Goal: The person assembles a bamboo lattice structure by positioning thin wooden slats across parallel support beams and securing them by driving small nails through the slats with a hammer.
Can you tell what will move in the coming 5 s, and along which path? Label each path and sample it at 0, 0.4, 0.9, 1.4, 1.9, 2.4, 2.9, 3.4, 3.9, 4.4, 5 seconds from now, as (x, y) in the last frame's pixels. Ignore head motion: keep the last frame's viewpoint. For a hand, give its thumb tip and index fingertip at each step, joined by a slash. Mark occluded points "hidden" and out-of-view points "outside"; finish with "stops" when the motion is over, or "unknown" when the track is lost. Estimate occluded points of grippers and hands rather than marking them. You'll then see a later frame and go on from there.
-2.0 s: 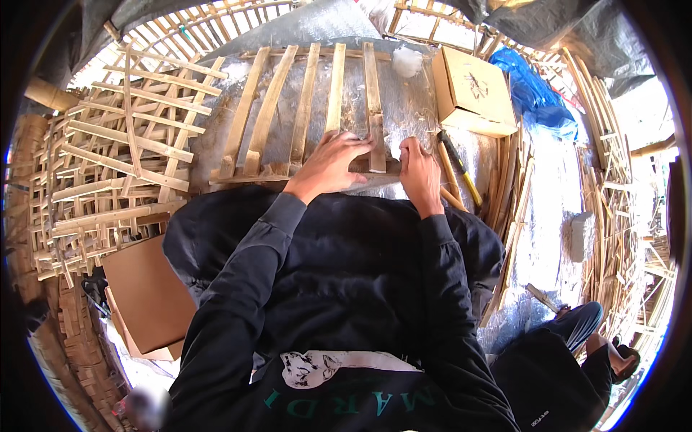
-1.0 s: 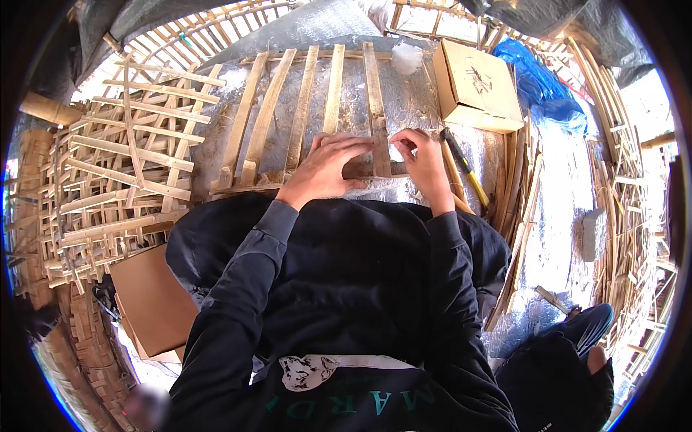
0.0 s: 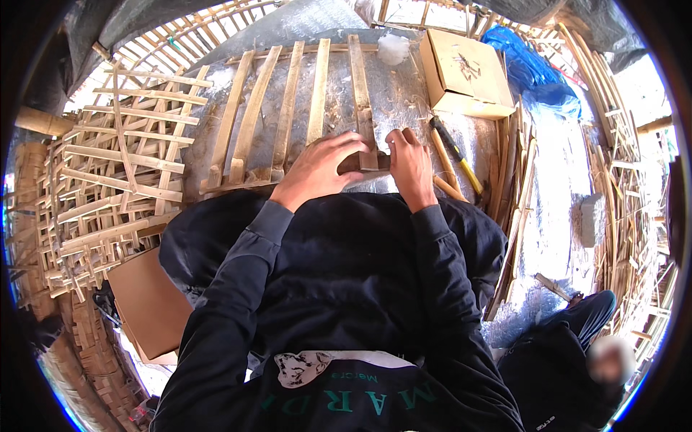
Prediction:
wooden-handled hammer: (444, 187) (444, 187) (444, 187) (444, 187) (444, 187) (444, 187) (445, 179) (485, 139) (289, 199) (369, 179) (424, 169)
left hand: (359, 176)/(365, 152) (364, 173)/(360, 155) (352, 161)/(359, 141) (359, 155)/(363, 142) (368, 153)/(366, 144) (369, 153)/(363, 149) (377, 153)/(372, 149) (371, 153)/(366, 151) (377, 154)/(373, 152) (372, 158)/(366, 153) (369, 158)/(366, 151)
right hand: (396, 150)/(391, 142) (393, 141)/(393, 139) (377, 156)/(378, 140) (370, 154)/(374, 135) (369, 153)/(378, 134) (438, 164)/(443, 156) (454, 167)/(457, 165) (489, 146)/(494, 134) (425, 165)/(429, 151) (431, 187)/(434, 177) (430, 181)/(434, 174)

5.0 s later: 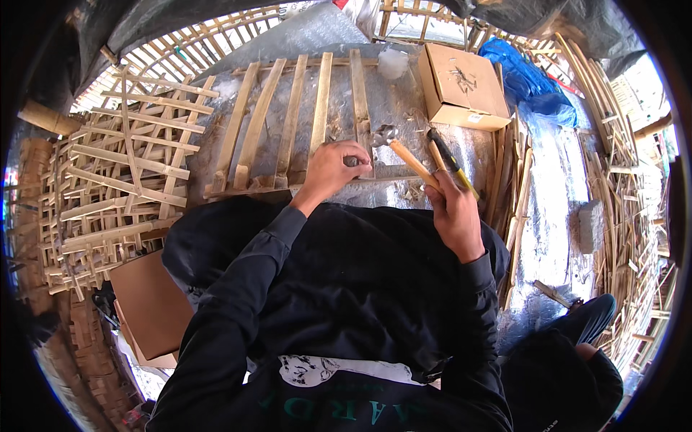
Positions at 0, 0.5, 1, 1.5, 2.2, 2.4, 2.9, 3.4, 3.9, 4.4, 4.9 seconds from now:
wooden-handled hammer: (412, 161) (407, 165) (402, 163) (409, 157) (406, 157) (400, 167) (408, 153) (401, 169) (415, 145) (398, 161) (417, 140)
left hand: (369, 169)/(366, 162) (369, 167)/(362, 163) (368, 168)/(362, 164) (369, 170)/(365, 168) (362, 171)/(365, 163) (357, 167)/(364, 152) (356, 170)/(366, 148) (346, 162)/(366, 155) (336, 160)/(369, 155) (326, 163)/(363, 156) (329, 161)/(368, 156)

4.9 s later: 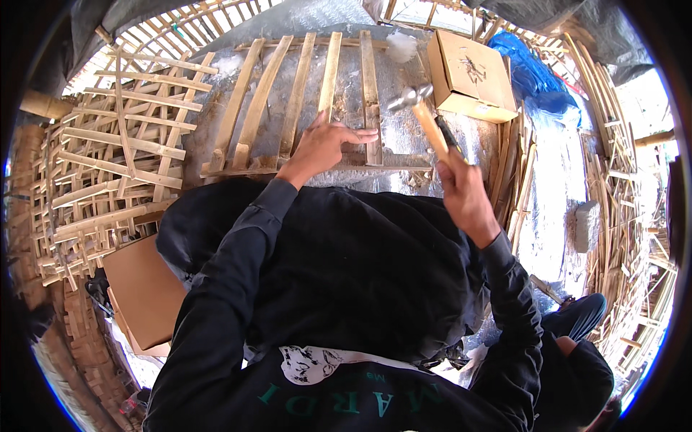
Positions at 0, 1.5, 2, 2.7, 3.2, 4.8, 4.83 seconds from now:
wooden-handled hammer: (430, 129) (422, 136) (425, 145) (414, 159) (400, 169) (426, 146) (410, 162)
right hand: (436, 170)/(440, 168) (431, 179)/(435, 172) (433, 180)/(438, 176) (419, 193)/(431, 187) (414, 198)/(423, 194) (434, 175)/(442, 177) (431, 180)/(439, 182)

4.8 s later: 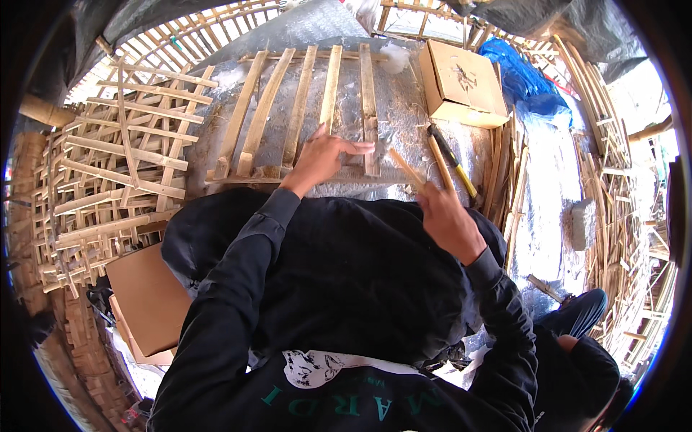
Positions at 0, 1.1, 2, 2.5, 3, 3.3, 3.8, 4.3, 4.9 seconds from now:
wooden-handled hammer: (405, 168) (434, 133) (403, 142) (408, 139) stops
left hand: (333, 154)/(372, 152) (331, 154)/(370, 152) (354, 185)/(363, 146) (359, 178)/(371, 144) (275, 129)/(269, 104) (236, 133)/(223, 138) (231, 136)/(223, 142) (225, 141)/(216, 146) (363, 173)/(365, 138)
right hand: (427, 185)/(434, 186) (432, 180)/(442, 172) (407, 184)/(421, 168) (413, 169)/(420, 162) (411, 171)/(424, 165) (412, 170)/(422, 164) (413, 170)/(422, 163) (407, 170)/(419, 159) (411, 166)/(421, 152)

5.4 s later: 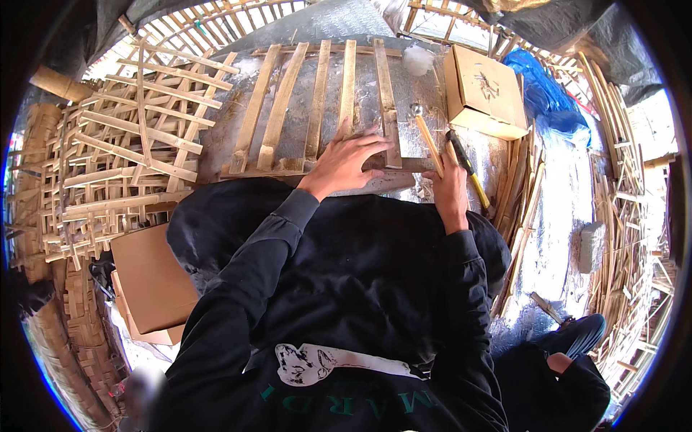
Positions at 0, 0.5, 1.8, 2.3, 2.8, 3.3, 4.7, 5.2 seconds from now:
left hand: (384, 175)/(392, 145) (386, 175)/(387, 151) (374, 151)/(380, 153) (369, 180)/(383, 149) (373, 176)/(393, 146) (373, 172)/(393, 144) (393, 128)/(408, 128) (383, 132)/(406, 132)

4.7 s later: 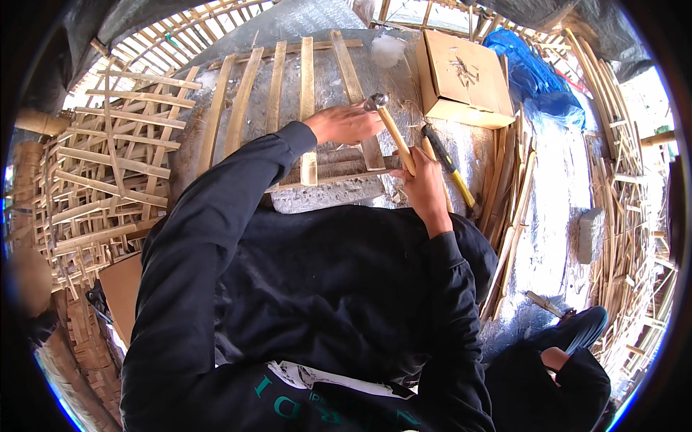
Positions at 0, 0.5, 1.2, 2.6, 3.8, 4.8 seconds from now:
wooden-handled hammer: (396, 134) (395, 132) (393, 134) (406, 145) (404, 164) (402, 174)
left hand: (361, 127)/(378, 125) (351, 132)/(376, 129) (346, 129)/(371, 126) (359, 178)/(368, 128) stops
right hand: (394, 169)/(406, 162) (393, 167)/(407, 161) (390, 169)/(406, 163) (415, 176)/(425, 183) (422, 187)/(433, 189) (413, 204)/(426, 199)

